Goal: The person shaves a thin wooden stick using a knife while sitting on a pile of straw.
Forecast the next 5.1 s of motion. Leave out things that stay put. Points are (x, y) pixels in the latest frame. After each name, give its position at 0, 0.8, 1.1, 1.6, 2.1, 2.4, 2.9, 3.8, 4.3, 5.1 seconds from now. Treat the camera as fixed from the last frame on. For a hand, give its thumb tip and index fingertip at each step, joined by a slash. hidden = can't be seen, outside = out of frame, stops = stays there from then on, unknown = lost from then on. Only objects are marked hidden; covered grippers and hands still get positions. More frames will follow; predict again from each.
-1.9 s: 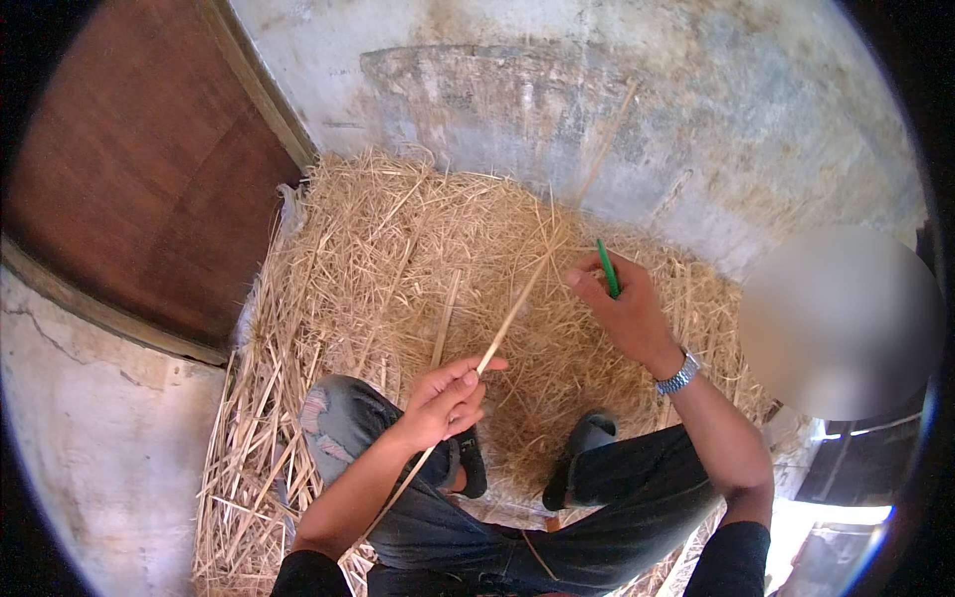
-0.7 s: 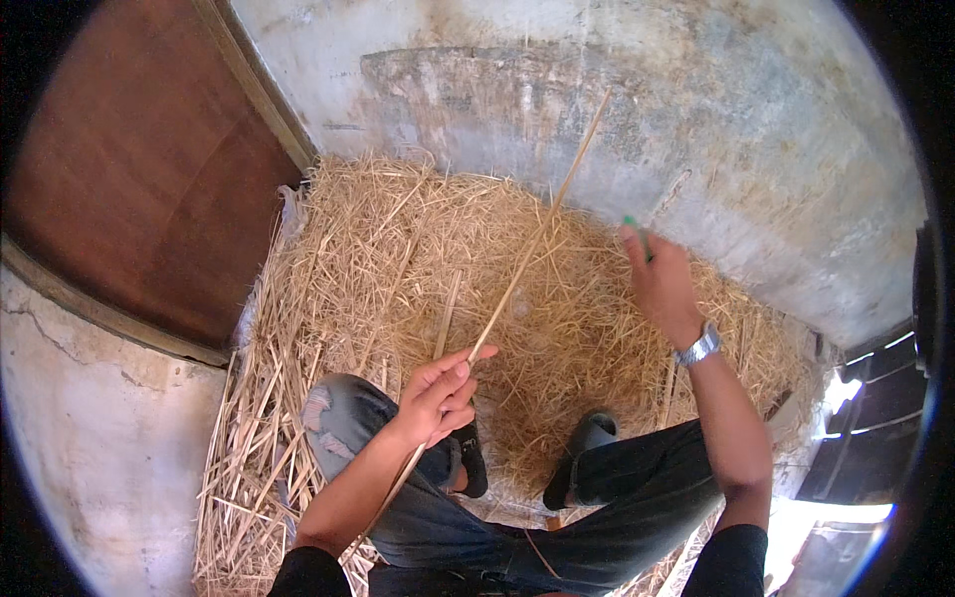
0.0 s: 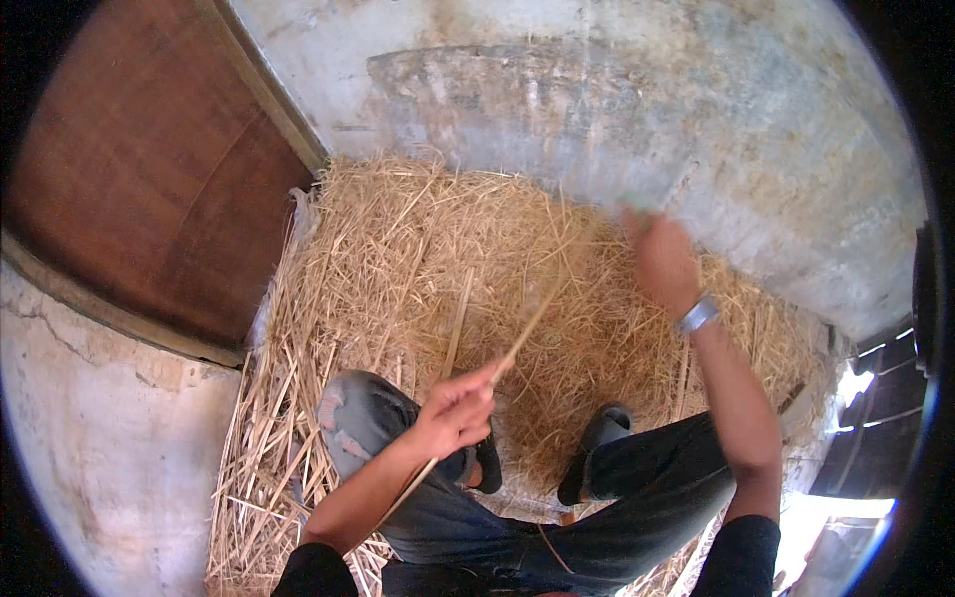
long thin bamboo stick: (539, 313) (530, 310) (529, 296) (509, 299) (523, 294) (512, 298) (545, 295) (563, 309) (530, 319) (505, 313)
green utility knife: (642, 221) (610, 242) (578, 302) (546, 308) (556, 322) (549, 309) (673, 227) (653, 235) (542, 345) (538, 316)
left hand: (484, 384)/(503, 352) (487, 382)/(496, 345) (492, 381)/(496, 339) (491, 373)/(495, 331) (486, 382)/(493, 339) (482, 376)/(493, 336) (488, 388)/(501, 346) (506, 399)/(515, 360) (498, 384)/(507, 362) (483, 372)/(493, 353)
right hand: (617, 227)/(635, 246) (589, 255)/(611, 269) (566, 303)/(594, 305) (547, 301)/(577, 296) (548, 322)/(572, 316) (552, 302)/(578, 292) (646, 219)/(640, 237) (621, 228)/(611, 252) (519, 354)/(539, 357) (536, 323)/(556, 318)

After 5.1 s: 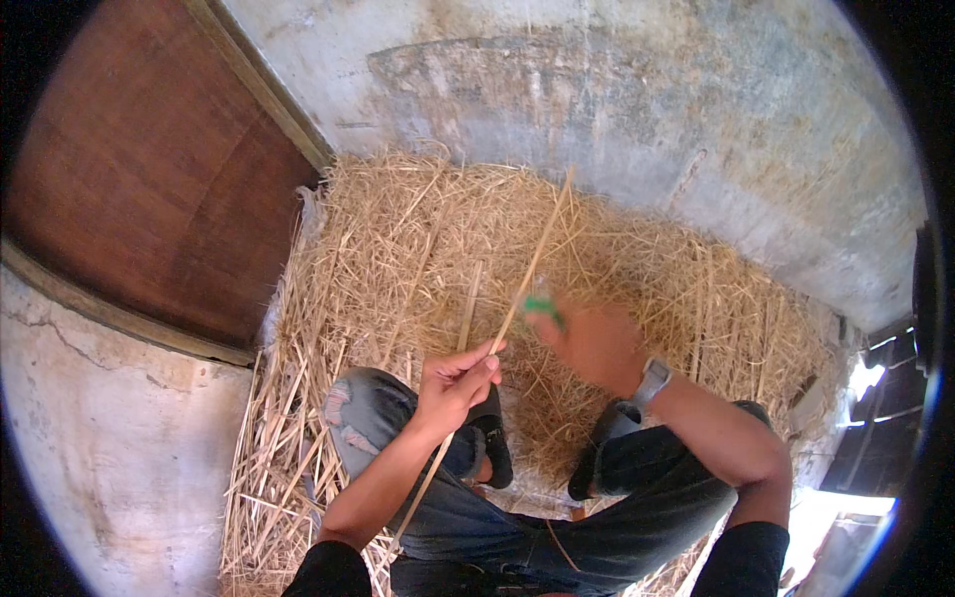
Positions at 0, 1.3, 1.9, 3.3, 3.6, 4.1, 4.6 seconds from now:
long thin bamboo stick: (515, 306) (540, 304) (580, 300) (513, 310) (535, 307) (550, 310) (546, 308)
green utility knife: (549, 309) (569, 308) (725, 193) (547, 310) (706, 194) (641, 236) (609, 265)
left hand: (493, 367)/(504, 347) (504, 377)/(514, 357) (508, 400)/(520, 378) (494, 362)/(506, 347) (493, 380)/(511, 374) (495, 382)/(513, 383) (497, 377)/(517, 382)
right hand: (547, 316)/(568, 311) (562, 316)/(591, 316) (704, 176)/(707, 205) (544, 309)/(569, 305) (684, 182)/(688, 210) (605, 256)/(625, 264) (592, 272)/(614, 278)

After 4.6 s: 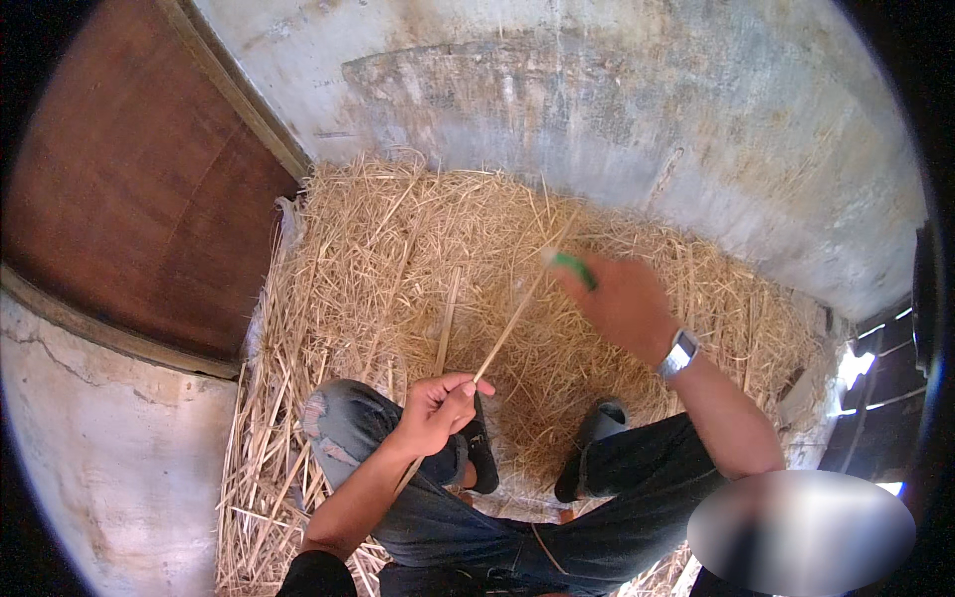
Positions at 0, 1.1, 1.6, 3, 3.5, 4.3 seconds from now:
long thin bamboo stick: (516, 315) (518, 327) (545, 314) (539, 307) (540, 308) (524, 308)
green utility knife: (579, 269) (539, 326) (644, 212) (640, 227) (634, 223) (551, 310)
left hand: (470, 385)/(490, 389) (480, 387)/(499, 382) (488, 400)/(508, 385) (477, 404)/(497, 385) (478, 405)/(498, 387) (481, 390)/(495, 370)
right hand: (561, 277)/(585, 282) (504, 339)/(524, 346) (614, 205)/(612, 224) (597, 221)/(602, 234) (594, 219)/(593, 236) (510, 328)/(526, 338)

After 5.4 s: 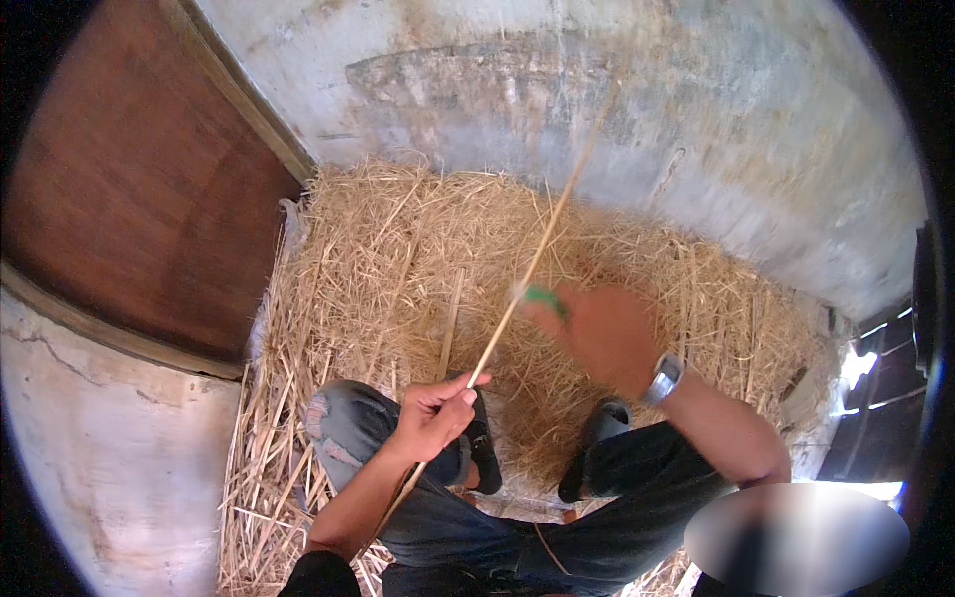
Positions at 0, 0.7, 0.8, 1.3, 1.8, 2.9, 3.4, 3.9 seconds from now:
long thin bamboo stick: (518, 297) (517, 290) (535, 301) (532, 306) (542, 267) (640, 330) (571, 311) (510, 245)
green utility knife: (549, 298) (540, 310) (592, 252) (621, 215) (664, 212) (752, 192) (815, 248) (632, 211)
left hand: (471, 394)/(489, 371) (472, 393)/(490, 372) (475, 404)/(493, 381) (469, 409)/(488, 388) (469, 400)/(493, 384) (509, 457)/(536, 440) (473, 444)/(498, 427) (462, 374)/(477, 347)
right hand: (528, 326)/(555, 318) (523, 334)/(553, 327) (555, 279)/(578, 282) (597, 238)/(619, 250) (635, 197)/(629, 214) (756, 156)/(731, 155) (819, 223)/(815, 216) (646, 218)/(642, 213)

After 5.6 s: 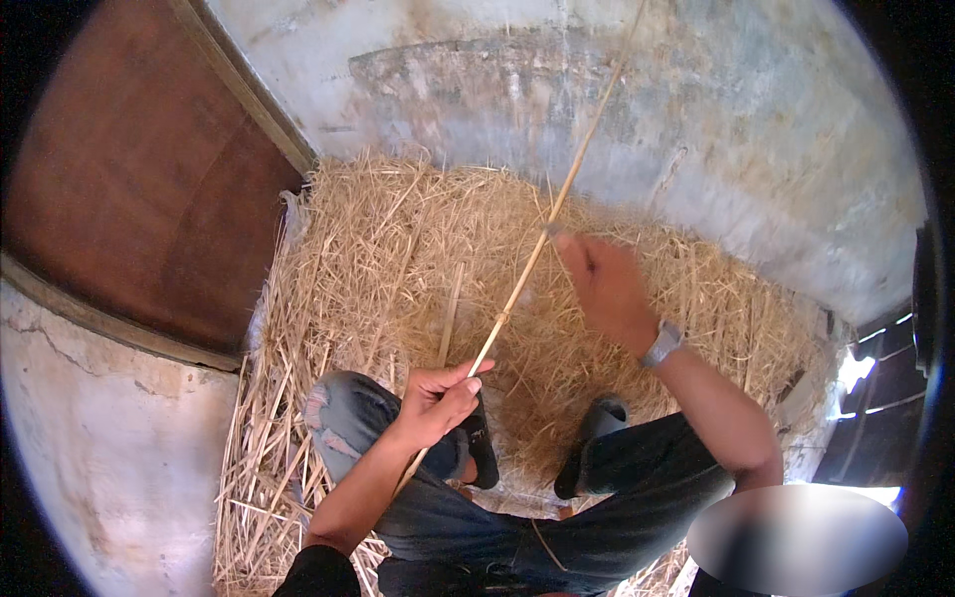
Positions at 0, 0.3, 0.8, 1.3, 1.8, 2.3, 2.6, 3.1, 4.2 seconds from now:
long thin bamboo stick: (534, 257) (529, 256) (536, 266) (524, 266) (525, 265) (560, 268) (544, 256) (549, 279) (530, 276)
green utility knife: (579, 249) (569, 260) (539, 301) (532, 314) (505, 363) (686, 176) (670, 203) (582, 260) (515, 355)
left hand: (472, 382)/(490, 357) (471, 380)/(489, 357) (486, 381)/(493, 354) (479, 376)/(484, 349) (477, 375)/(486, 357) (477, 399)/(485, 373) (480, 389)/(490, 362) (495, 387)/(508, 361) (478, 389)/(483, 366)
right hand: (556, 257)/(566, 272) (542, 272)/(558, 292) (515, 315)/(541, 321) (512, 337)/(536, 334) (494, 382)/(529, 366) (660, 172)/(672, 200) (649, 195)/(647, 219) (547, 268)/(563, 281) (515, 359)/(547, 352)

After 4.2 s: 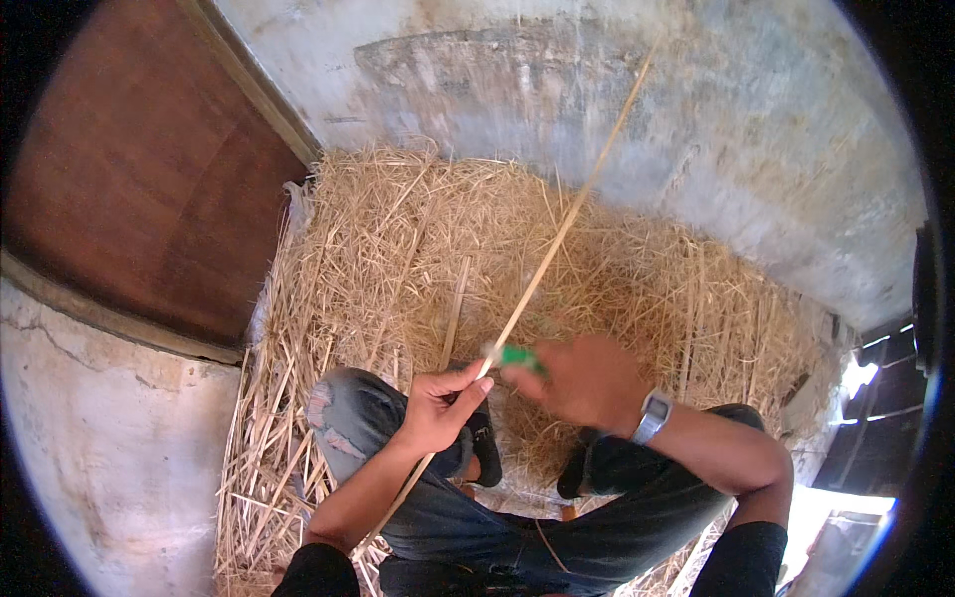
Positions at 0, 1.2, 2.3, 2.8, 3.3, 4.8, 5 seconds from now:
long thin bamboo stick: (539, 276) (547, 282) (541, 281) (548, 282) (574, 284) (546, 279) (551, 281)
green utility knife: (522, 357) (616, 234) (560, 309) (526, 366) (682, 214) (558, 312) (570, 296)
left hand: (484, 391)/(489, 367) (480, 390)/(500, 371) (474, 382)/(499, 390) (478, 387)/(502, 391) (491, 400)/(513, 401) (487, 385)/(504, 357) (488, 390)/(504, 363)
right hand: (523, 361)/(555, 354) (585, 255)/(609, 272) (538, 337)/(565, 335) (532, 354)/(562, 353) (660, 203)/(653, 237) (551, 328)/(580, 325) (559, 307)/(583, 316)

